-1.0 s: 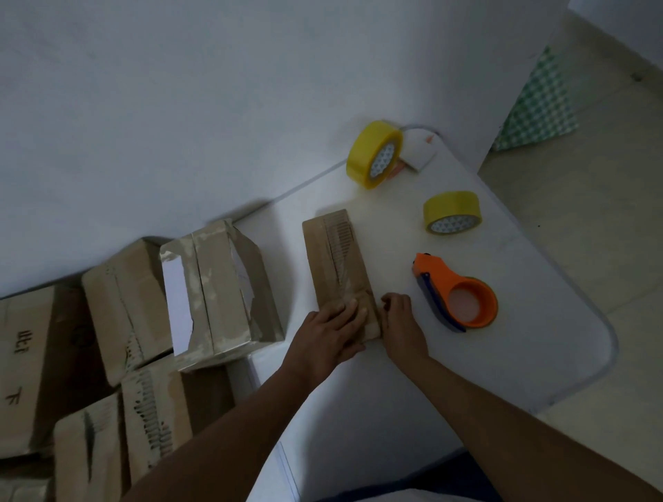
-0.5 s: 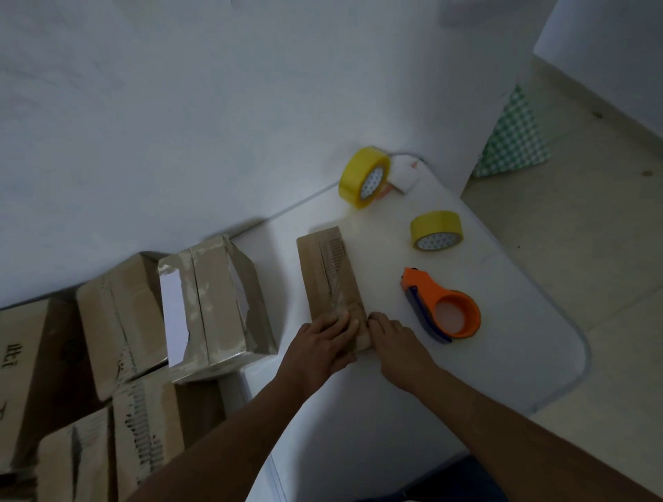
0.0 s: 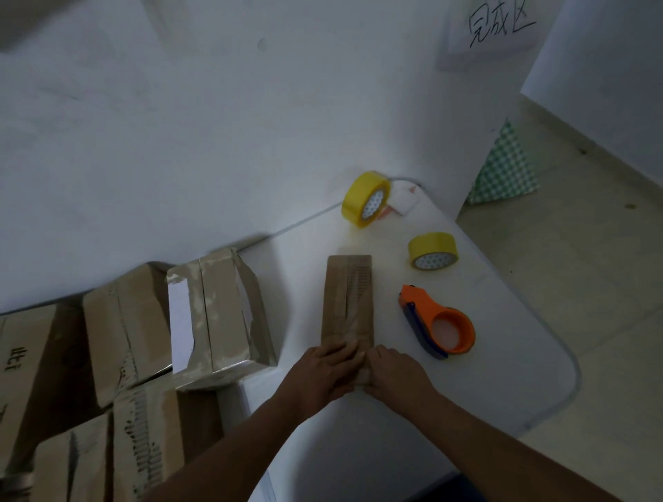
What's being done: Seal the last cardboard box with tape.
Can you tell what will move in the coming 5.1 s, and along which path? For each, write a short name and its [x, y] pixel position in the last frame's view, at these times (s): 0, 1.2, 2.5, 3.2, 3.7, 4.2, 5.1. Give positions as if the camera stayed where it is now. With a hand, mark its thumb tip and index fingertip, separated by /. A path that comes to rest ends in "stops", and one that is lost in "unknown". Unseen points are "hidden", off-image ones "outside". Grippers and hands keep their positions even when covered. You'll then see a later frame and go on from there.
narrow brown cardboard box: [347, 317] [354, 336] [358, 334] [359, 335] [359, 333] [345, 338] [303, 256]
left hand: [353, 388]/[362, 351] [311, 393]/[324, 397] [330, 388]/[327, 376] [331, 408]/[333, 373] [328, 395]/[332, 363] [341, 376]/[327, 335] [300, 287]/[298, 253]
right hand: [362, 382]/[367, 358] [343, 401]/[345, 358] [347, 399]/[346, 358] [347, 399]/[346, 358] [348, 399]/[345, 358] [358, 363]/[364, 344] [388, 263]/[385, 262]

